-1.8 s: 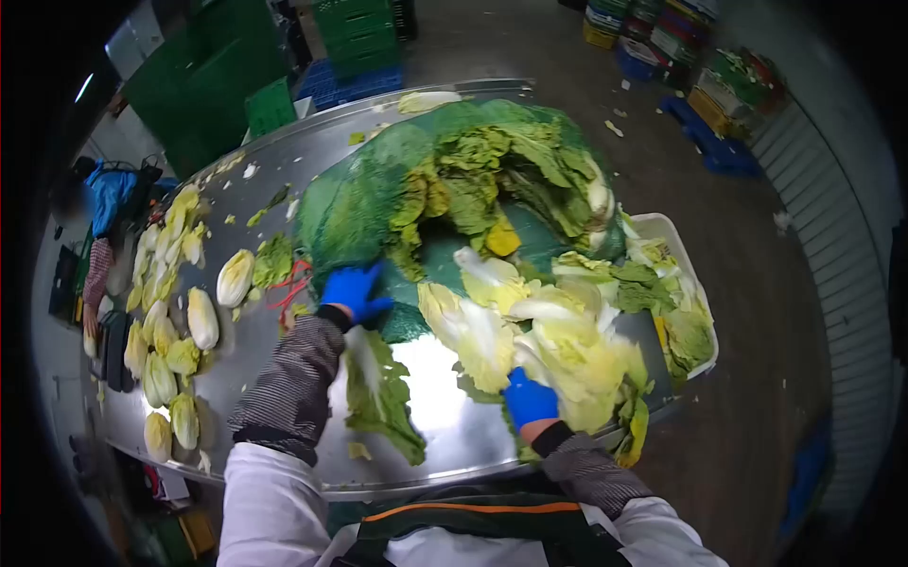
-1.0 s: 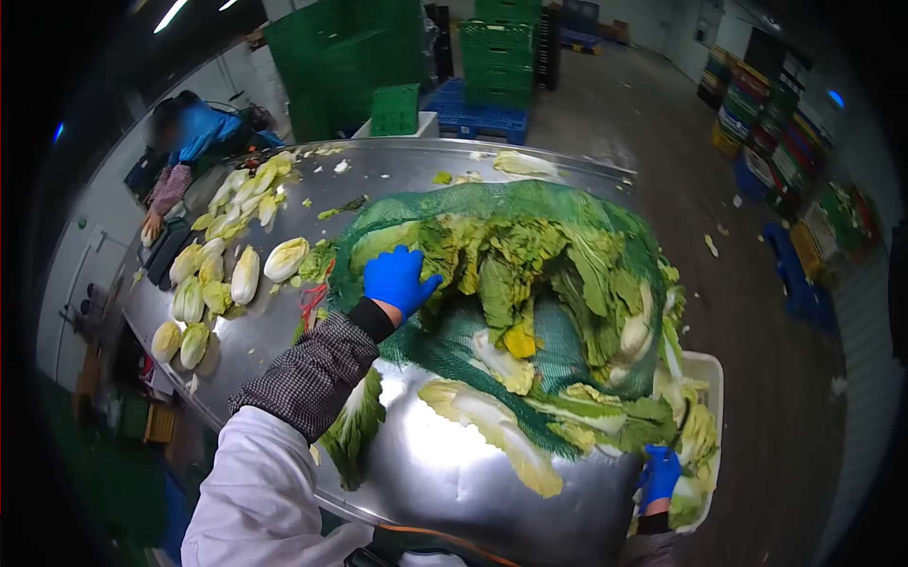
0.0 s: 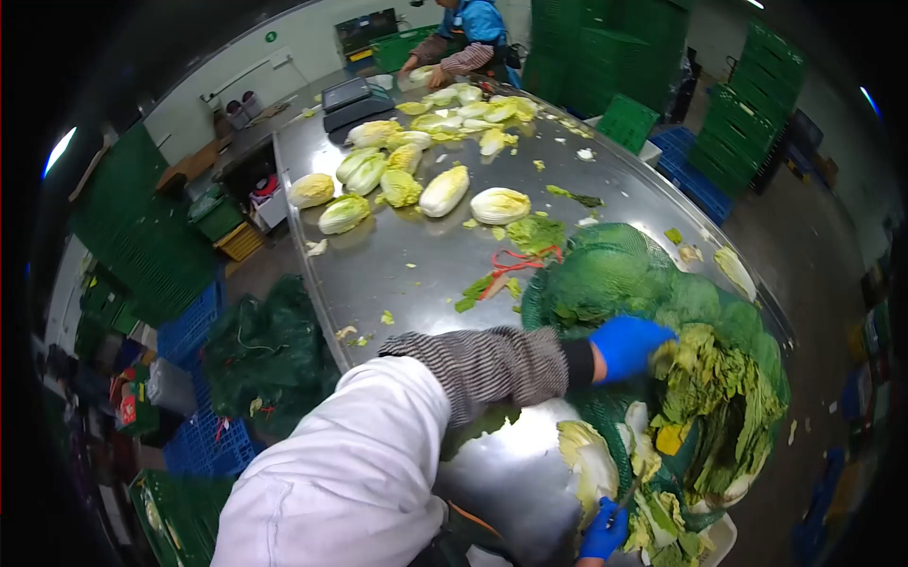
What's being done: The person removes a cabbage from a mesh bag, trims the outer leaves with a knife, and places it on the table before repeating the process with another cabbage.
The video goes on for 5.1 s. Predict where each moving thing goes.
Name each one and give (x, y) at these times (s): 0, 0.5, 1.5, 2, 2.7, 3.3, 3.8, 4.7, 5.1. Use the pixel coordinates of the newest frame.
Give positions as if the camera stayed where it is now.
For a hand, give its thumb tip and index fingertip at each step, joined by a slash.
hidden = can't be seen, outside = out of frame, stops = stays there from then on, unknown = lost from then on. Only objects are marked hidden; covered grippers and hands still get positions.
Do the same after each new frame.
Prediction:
curved knife: (616, 503) (624, 493) (639, 473) (711, 341) (679, 485) (594, 498) (607, 488) stops
napa cabbage with browned stalks: (688, 366) (688, 366) (664, 329) (677, 328) (612, 393) (568, 460) (553, 457) (552, 474) (538, 480)
left hand: (654, 357)/(674, 339) (570, 422)/(603, 384) (670, 286)/(656, 280) (693, 295)/(691, 312) (593, 398)/(606, 338) (547, 483)/(579, 417) (527, 473)/(556, 424) (526, 478)/(541, 442) (503, 430)/(505, 374)
right hand: (610, 507)/(607, 502) (577, 474)/(575, 470) (622, 485)/(623, 479) (691, 349)/(707, 352) (653, 492)/(656, 480) (572, 513)/(591, 497) (598, 506)/(604, 502) (576, 506)/(590, 504) (564, 511)/(582, 506)

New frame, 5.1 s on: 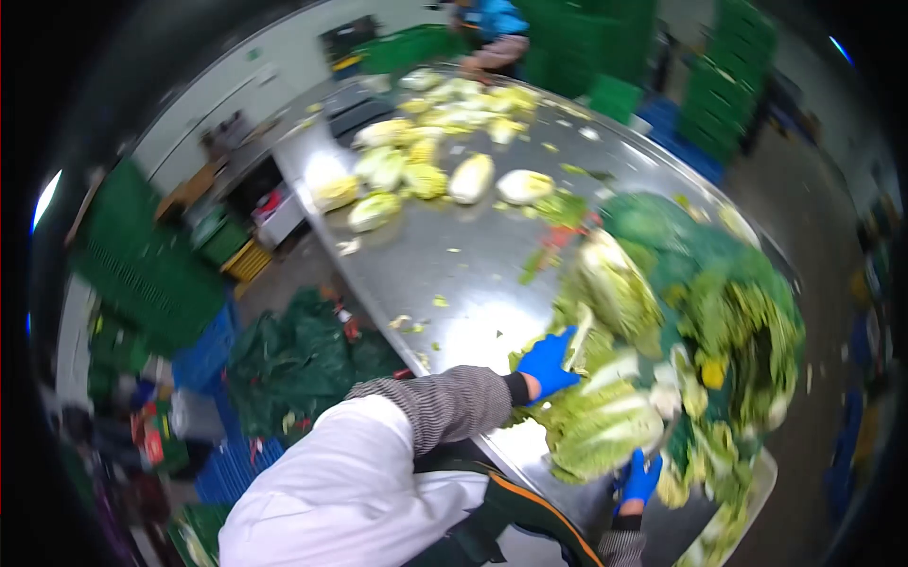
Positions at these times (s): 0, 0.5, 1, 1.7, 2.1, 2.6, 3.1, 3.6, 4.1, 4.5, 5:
curved knife: (666, 425) (663, 425) (659, 425) (656, 433) (652, 439) (662, 450) (708, 463) (743, 507) (701, 420) (643, 329) (664, 471)
napa cabbage with browned stalks: (607, 430) (642, 415) (602, 418) (614, 434) (605, 433) (607, 417) (611, 429) hidden hidden hidden hidden
large napa cabbage: (617, 291) (617, 291) (617, 291) (617, 291) (617, 291) (617, 291) (617, 291) (617, 291) (612, 286) (621, 315) (622, 398)
left hand: (579, 381)/(571, 330) (606, 458)/(617, 407) (586, 394)/(585, 387) (629, 450)/(662, 395) (613, 413)/(626, 355) (610, 442)/(628, 376) (614, 447)/(628, 401) (717, 480)/(729, 459) (629, 295)/(614, 281) (620, 311)/(619, 297) (611, 430)/(642, 378)
right hand: (636, 452)/(649, 447) (643, 437)/(659, 431) (636, 436)/(641, 440) (634, 446)/(646, 442) (637, 451)/(644, 442) (652, 459)/(656, 454) (689, 471)/(685, 467) (709, 515)/(711, 508) (645, 300)/(658, 301) (626, 353)/(644, 339) (648, 483)/(651, 478)

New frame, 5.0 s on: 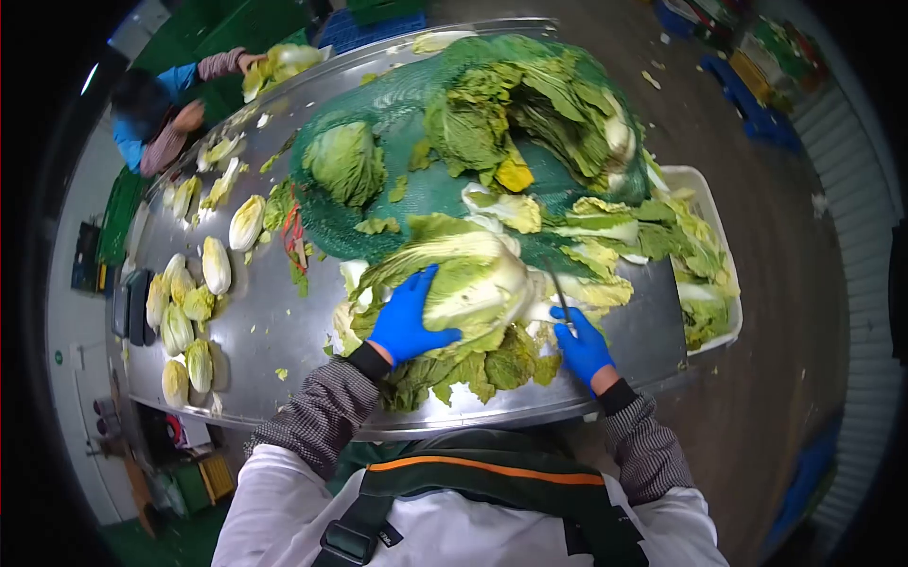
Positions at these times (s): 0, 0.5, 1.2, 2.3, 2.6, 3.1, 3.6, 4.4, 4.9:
curved knife: (560, 301) (553, 301) (541, 301) (540, 300) (533, 311) (522, 287) (549, 301) (406, 291) (402, 291)
large napa cabbage: (454, 286) (455, 284) (472, 326) (481, 324) (472, 329) (472, 322) (505, 309) (407, 311) (401, 334)
left hand: (458, 335)/(434, 265) (450, 321)/(435, 259) (457, 370)/(447, 319) (449, 308)/(441, 285) (416, 293)/(412, 260) (478, 311)/(466, 281) (532, 342)/(495, 276) (397, 330)/(359, 273) (392, 353)/(351, 300)
right hand: (557, 326)/(557, 317) (533, 295)/(536, 288) (563, 318)/(561, 311) (516, 316)/(543, 297) (513, 365)/(535, 337) (520, 332)/(542, 302) (535, 341)/(549, 325) (435, 335)/(441, 266) (412, 349)/(423, 276)

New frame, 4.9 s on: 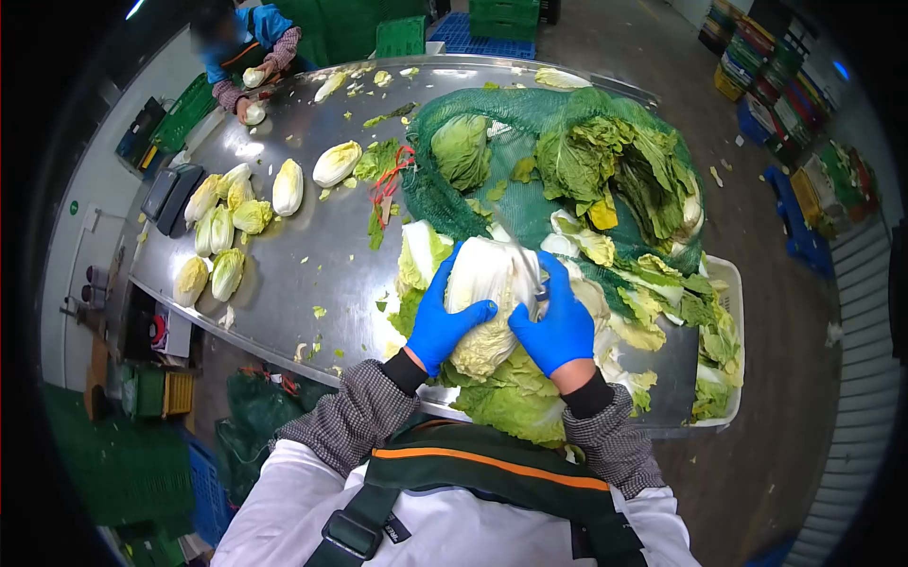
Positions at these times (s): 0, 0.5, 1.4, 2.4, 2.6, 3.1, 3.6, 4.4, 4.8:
curved knife: (525, 261) (555, 253) (537, 262) (517, 269) (530, 270) (516, 266) (533, 243) (487, 249) (491, 263)
large napa cabbage: (487, 305) (474, 309) (476, 318) (474, 321) (461, 308) (478, 317) (472, 305) (465, 301) (473, 312)
left hand: (492, 310)/(463, 256) (429, 260)/(476, 259) (468, 280)/(459, 255) (454, 286)/(466, 262) (416, 255)/(460, 254) (468, 279)/(475, 261) (435, 251)/(479, 256) (441, 271)/(473, 272) (464, 288)/(477, 270)
right hand: (514, 312)/(546, 255) (533, 300)/(557, 263) (536, 322)/(541, 274) (515, 317)/(527, 273) (531, 309)/(553, 271) (516, 315)/(527, 289) (520, 294)/(533, 270) (486, 299)/(513, 278) (501, 309)/(514, 276)

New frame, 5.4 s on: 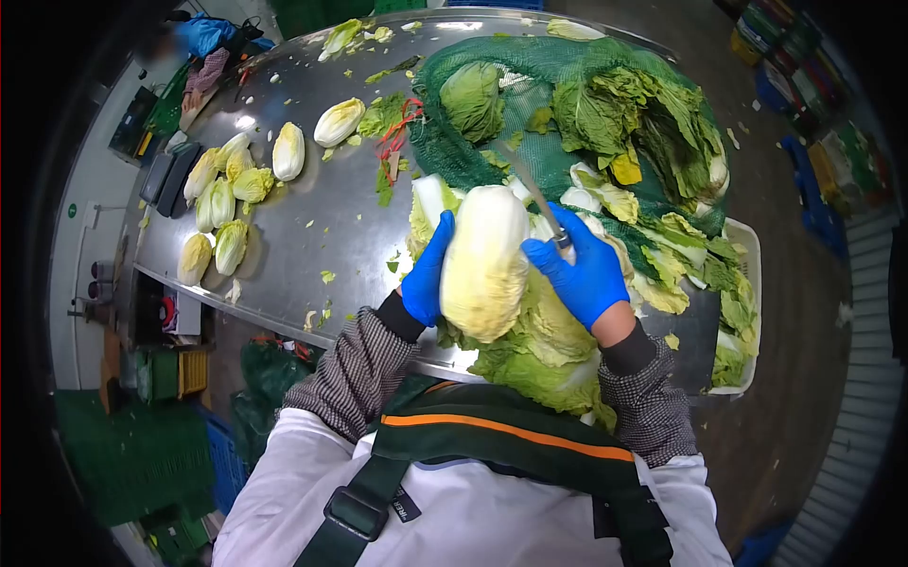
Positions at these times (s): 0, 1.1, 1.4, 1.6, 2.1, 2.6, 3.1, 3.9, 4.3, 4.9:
curved knife: (541, 204) (522, 199) hidden hidden hidden hidden (630, 262) (683, 247) (665, 334) hidden
green mesh bag: (570, 135) (570, 135) (570, 135) (570, 135) (570, 135) (570, 135) (570, 135) (591, 122) (613, 145) (613, 145)
large napa cabbage: (484, 262) (445, 275) (333, 208) (273, 161) (257, 146) stops
green napa cabbage: (472, 99) (472, 99) (472, 99) (472, 99) (472, 99) (467, 86) (449, 90) (596, 115) (726, 201) (579, 265)
pile of green and pale cabbage leaves: (550, 343) (550, 343) (484, 278) (491, 260) (573, 271) (682, 250) (681, 228) (750, 294) stops
left hand: (446, 212)/(495, 214) (399, 246)/(427, 238) (278, 185)/(305, 176) (234, 165)/(253, 166) (441, 108)/(435, 106) (503, 109)/(467, 69) (485, 90)/(466, 72) (551, 132)/(584, 85) (648, 229)/(710, 163) (548, 280)/(556, 232)
right hand: (528, 247)/(551, 216) (528, 247)/(541, 223) (458, 257)/(477, 210) (420, 293)/(437, 233) (530, 315)/(542, 275) (696, 293)/(705, 256) (632, 278)/(637, 257) (658, 264)/(659, 254) (687, 298)/(684, 296) (626, 307)/(632, 299)

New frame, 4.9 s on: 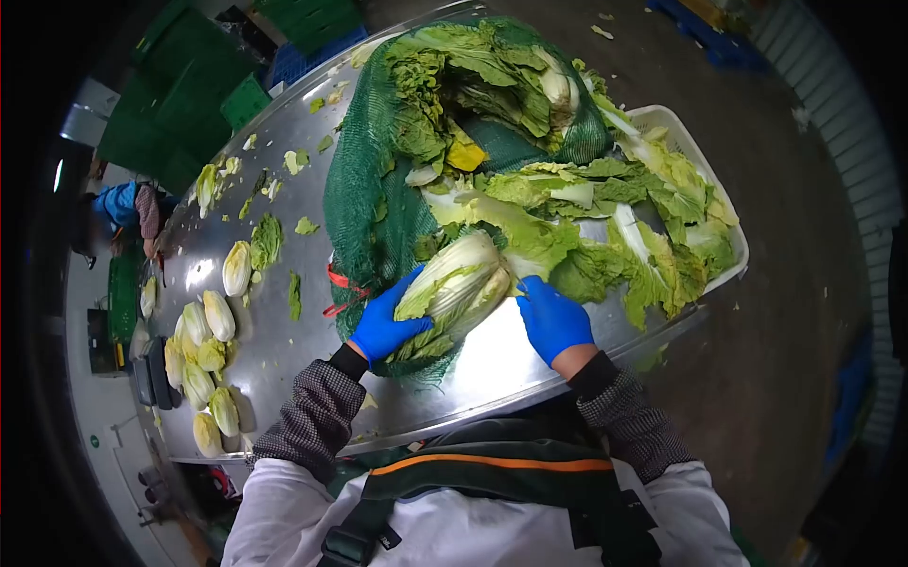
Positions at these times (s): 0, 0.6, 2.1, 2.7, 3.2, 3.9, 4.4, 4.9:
curved knife: hidden hidden (443, 292) (537, 139) (489, 224) (466, 287) (461, 282) (404, 253)
green napa cabbage: (451, 291) (443, 296) (371, 299) (211, 194) (401, 327) (397, 326) (403, 313) (406, 336)
left hand: (432, 322)/(419, 271) (411, 326)/(399, 279) (370, 324)/(339, 290) (211, 261)/(177, 201) (386, 268)/(411, 260) (414, 346)/(387, 294) (419, 338)/(392, 290) (364, 303)/(359, 283)
right hand: (522, 300)/(526, 287) (522, 288)/(523, 288) (405, 322)/(436, 247) (460, 236)/(470, 188) (468, 282)/(472, 240) (471, 311)/(472, 298) (473, 304)/(469, 294) (413, 309)/(425, 257)

